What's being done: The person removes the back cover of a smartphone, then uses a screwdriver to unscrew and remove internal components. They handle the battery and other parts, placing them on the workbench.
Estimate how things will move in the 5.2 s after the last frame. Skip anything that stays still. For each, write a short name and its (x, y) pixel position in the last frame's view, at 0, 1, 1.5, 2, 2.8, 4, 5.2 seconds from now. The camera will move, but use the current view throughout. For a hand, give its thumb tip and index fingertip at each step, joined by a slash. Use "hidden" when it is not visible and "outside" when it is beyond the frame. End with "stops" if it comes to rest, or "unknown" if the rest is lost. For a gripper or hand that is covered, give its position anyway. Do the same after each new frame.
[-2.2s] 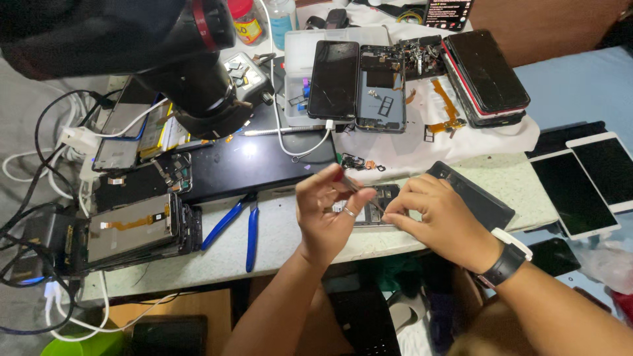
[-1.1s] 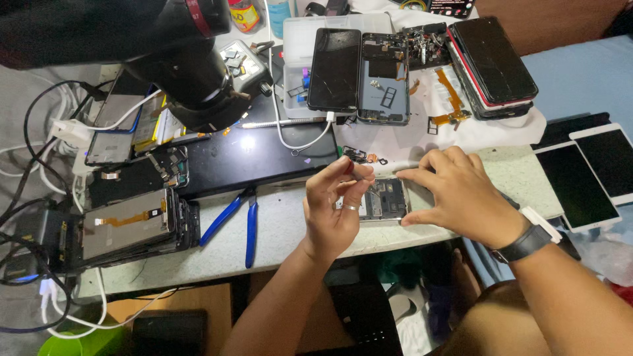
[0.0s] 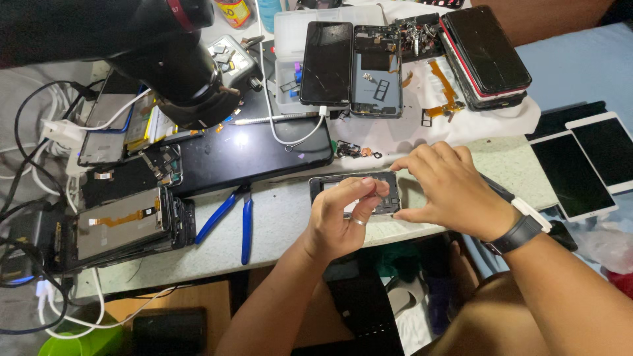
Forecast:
red-capped precision screwdriver: (374, 188) (378, 196) (375, 189) (355, 181) (360, 181) (339, 175) (296, 194)
left hand: (379, 197)/(368, 182) (386, 202)/(374, 187) (379, 196)/(369, 187) (363, 183)/(346, 175) (367, 188)/(345, 178) (350, 177)/(329, 172) (297, 198)/(269, 184)

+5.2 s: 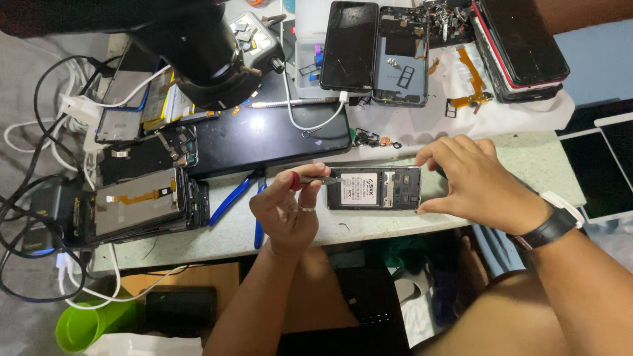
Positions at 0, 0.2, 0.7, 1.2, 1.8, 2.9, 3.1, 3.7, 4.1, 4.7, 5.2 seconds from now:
opened smartphone with white-labelled battery: (374, 189) (374, 189) (374, 189) (368, 189) (378, 191) (379, 194) (383, 188) (360, 201) stops
red-capped precision screwdriver: (315, 180) (306, 179) (302, 178) (301, 178) (301, 178) (296, 180) (296, 182) (308, 187) (325, 184) (341, 184) (337, 194)
left hand: (314, 184)/(288, 169) (310, 183)/(281, 171) (307, 182)/(279, 171) (306, 180)/(277, 170) (306, 180)/(279, 170) (303, 185)/(274, 173) (300, 184)/(273, 172) (313, 193)/(277, 187) (319, 191)/(294, 175) (327, 191)/(299, 196) (317, 204)/(328, 191)
right hand: (423, 213)/(419, 164) (422, 213)/(419, 165) (418, 213)/(411, 161) (396, 214)/(395, 166) (406, 216)/(401, 164) (409, 204)/(408, 180) (408, 196)/(398, 162) (355, 196)/(353, 167) (354, 192)/(361, 184) (371, 187)/(369, 178) (358, 201)/(360, 193)

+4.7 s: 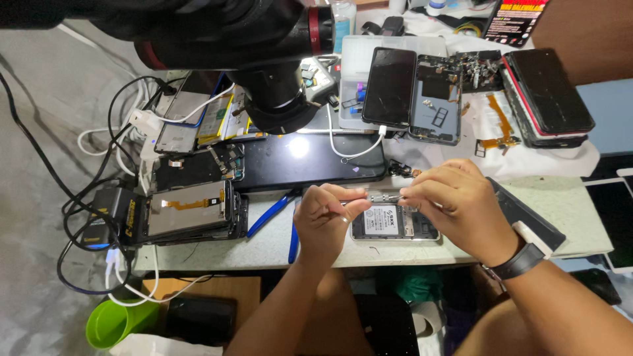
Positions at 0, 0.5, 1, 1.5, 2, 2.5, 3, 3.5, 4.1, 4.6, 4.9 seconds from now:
red-capped precision screwdriver: (378, 199) (373, 207) (305, 163) (296, 161) stops
thin metal pry tool: (350, 187) (350, 187) (350, 187) (350, 187) (350, 187) (366, 176) (321, 185) (325, 190) (363, 214) (369, 192) (310, 189)
left hand: (367, 203)/(341, 206) (356, 215)/(368, 203) (289, 164)/(294, 158) (327, 186)/(335, 174) (329, 178)/(338, 169) (347, 194)/(349, 184) (338, 194)/(335, 186) (344, 198)/(337, 191) (384, 222)/(377, 216) (387, 215)/(382, 200) (322, 189)/(318, 187)
right hand: (410, 203)/(410, 194) (395, 215)/(398, 208) (417, 183)/(420, 176) (400, 191)/(398, 188) (399, 189)/(400, 188) (444, 166)/(429, 161) (556, 18)/(526, 7) outside (394, 233)/(393, 225) (407, 232)/(413, 232) (418, 225)/(420, 198)

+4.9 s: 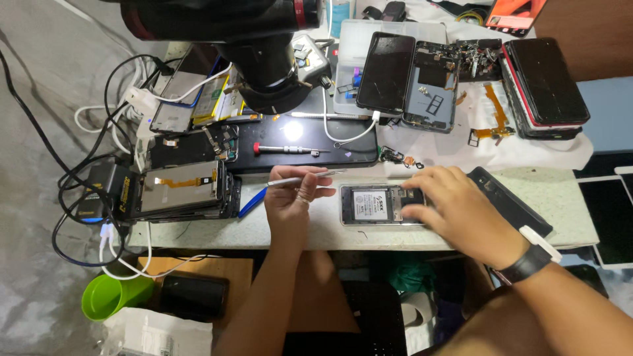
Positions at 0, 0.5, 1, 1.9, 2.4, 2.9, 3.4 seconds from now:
thin metal pry tool: (305, 177) (303, 189) (314, 202) (304, 204) (312, 200) (301, 192) (296, 191)
left hand: (313, 175)/(310, 173) (326, 188)/(321, 181) (345, 196)/(337, 190) (341, 202)/(331, 194) (345, 200)/(336, 193) (336, 194)/(327, 187) (331, 193)/(322, 186)
right hand: (405, 214)/(409, 188) (400, 222)/(411, 181) (399, 210)/(418, 181) (398, 217)/(407, 202) (398, 217)/(407, 203) (397, 216)/(406, 197) (397, 218)/(399, 197)

